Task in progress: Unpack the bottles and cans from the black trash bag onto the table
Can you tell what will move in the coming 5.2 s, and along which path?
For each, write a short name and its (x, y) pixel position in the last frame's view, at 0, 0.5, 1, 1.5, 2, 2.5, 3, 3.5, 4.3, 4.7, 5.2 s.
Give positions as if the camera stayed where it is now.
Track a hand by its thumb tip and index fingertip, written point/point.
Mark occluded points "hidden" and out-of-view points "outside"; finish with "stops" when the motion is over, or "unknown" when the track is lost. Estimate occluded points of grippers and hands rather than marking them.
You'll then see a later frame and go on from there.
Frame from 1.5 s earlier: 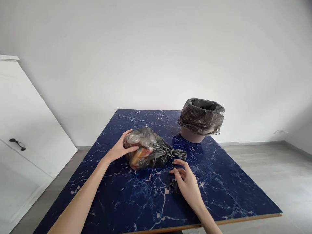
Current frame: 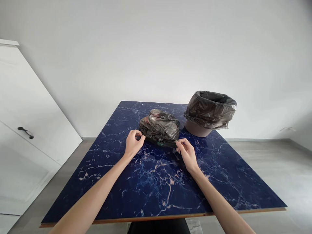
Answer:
black plastic trash bag: (160, 129) (160, 131) (159, 135) (158, 142) (155, 146) (156, 144) (164, 144) (159, 146) (164, 145) (164, 140) (160, 145)
clear plastic bottle with teal cap: hidden hidden hidden hidden (147, 167) (146, 164) (126, 146) (110, 124) (115, 123) stops
left hand: (143, 137)/(143, 136) (156, 144)/(155, 152) (149, 137)/(146, 144) (143, 138)/(146, 131) (141, 158)/(142, 155) (148, 165)/(143, 157) (108, 131)/(108, 129) (109, 108)/(101, 103) (154, 150)/(160, 150) (155, 144)/(152, 139) (146, 142)/(141, 132)

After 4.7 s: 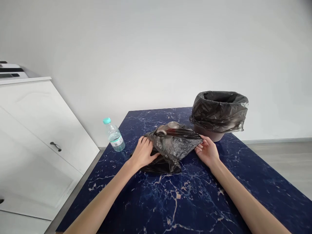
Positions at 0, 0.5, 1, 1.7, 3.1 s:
black plastic trash bag: (168, 148) (166, 152) (163, 149) hidden (166, 156)
clear plastic bottle with teal cap: hidden (145, 148) (113, 136) (97, 150) (102, 145)
left hand: (159, 152)/(156, 147) (147, 152)/(142, 142) (96, 146)/(89, 138) (93, 142)/(86, 135) (133, 152)/(132, 142)

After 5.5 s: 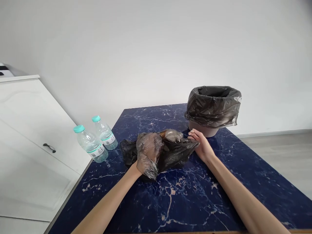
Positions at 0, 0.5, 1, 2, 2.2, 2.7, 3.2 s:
black plastic trash bag: (160, 152) (160, 152) (165, 146) (175, 139) (174, 140) (163, 150) (164, 152)
orange soda can: hidden hidden (141, 149) (94, 166) (83, 171) stops
right hand: (193, 131)/(191, 132) (178, 145)/(178, 128) (184, 138)/(186, 132) (195, 134)/(192, 132) (194, 134)/(191, 132) (181, 146)/(180, 135) (180, 145)/(178, 137)

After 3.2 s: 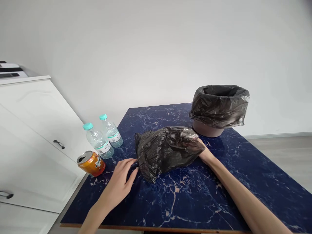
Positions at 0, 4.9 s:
black plastic trash bag: (168, 150) (189, 169)
left hand: (137, 169)/(140, 162) (130, 177)/(132, 171)
right hand: (185, 144)/(182, 136) (215, 140)/(210, 140)

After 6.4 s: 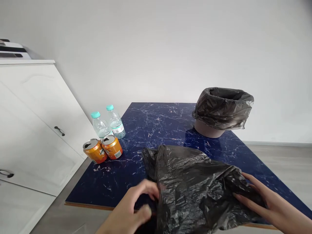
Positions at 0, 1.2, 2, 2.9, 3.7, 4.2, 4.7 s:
black plastic trash bag: (195, 189) (192, 191) (181, 179) (177, 175) (188, 180) (205, 169) (206, 164)
left hand: (152, 206)/(157, 196) (152, 176)/(153, 161) outside/(169, 189) (171, 184)/(178, 165) (154, 207)/(163, 189) (183, 192)/(190, 175) (189, 174)/(194, 158)
right hand: (235, 194)/(231, 173) (243, 204)/(237, 166) (202, 214)/(195, 173) (201, 182)/(198, 159) (165, 223)/(159, 194) (210, 169)/(195, 169) (188, 172)/(191, 150)

